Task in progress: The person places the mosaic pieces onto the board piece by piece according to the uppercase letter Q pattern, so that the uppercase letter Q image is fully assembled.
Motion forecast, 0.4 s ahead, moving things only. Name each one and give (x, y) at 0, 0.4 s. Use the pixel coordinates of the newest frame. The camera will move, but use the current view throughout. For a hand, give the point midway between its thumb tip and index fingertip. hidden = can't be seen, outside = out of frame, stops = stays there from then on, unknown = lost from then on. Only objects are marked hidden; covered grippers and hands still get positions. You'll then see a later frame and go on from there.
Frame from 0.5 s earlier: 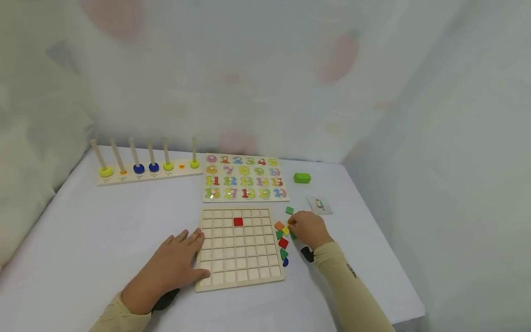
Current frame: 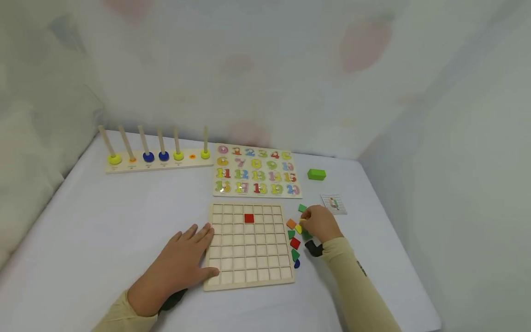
yellow trapezoid tile: (302, 221) (266, 214)
right hand: (296, 225) (259, 215)

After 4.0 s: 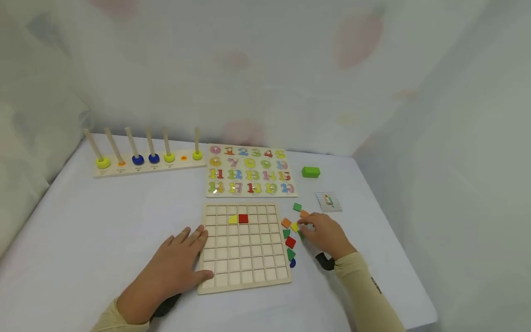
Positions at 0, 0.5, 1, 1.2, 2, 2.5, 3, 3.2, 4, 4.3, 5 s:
yellow trapezoid tile: (295, 227) (296, 223) (254, 221) stops
orange square tile: (304, 214) (304, 214) (304, 214) (304, 214) (304, 214) (301, 214) (302, 214) (305, 216) (243, 232) (233, 230) (234, 228)
right hand: (294, 228) (288, 225) (246, 224) (242, 224) (303, 213) (296, 215) (294, 218) (299, 215) (236, 235) (226, 236) (270, 233)

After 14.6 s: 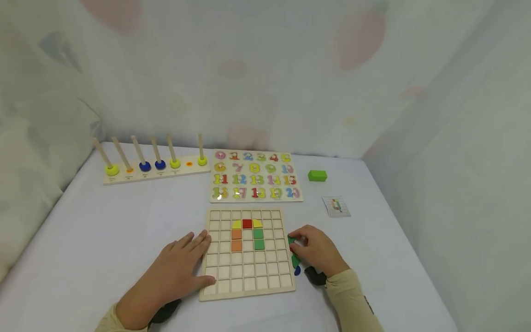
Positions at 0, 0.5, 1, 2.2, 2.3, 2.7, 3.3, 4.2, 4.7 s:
red square tile: (296, 247) (296, 245) (297, 242) (293, 237) (286, 239) (253, 249) (248, 246) (249, 257) (248, 256)
green trapezoid tile: (295, 261) (295, 261) (297, 255) (301, 247) stops
right hand: (284, 245) (284, 246) (289, 247) (288, 242) (281, 245) (250, 255) (243, 251) (249, 251) (284, 246)

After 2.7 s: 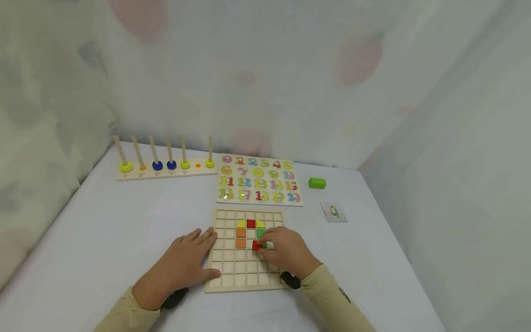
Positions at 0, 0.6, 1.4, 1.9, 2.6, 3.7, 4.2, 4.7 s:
green trapezoid tile: hidden hidden hidden (293, 242) (258, 251) (262, 252) (264, 262) (263, 255)
right hand: (253, 251) (246, 247) (253, 248) (285, 245) (255, 257) (254, 262) (259, 268) (257, 263)

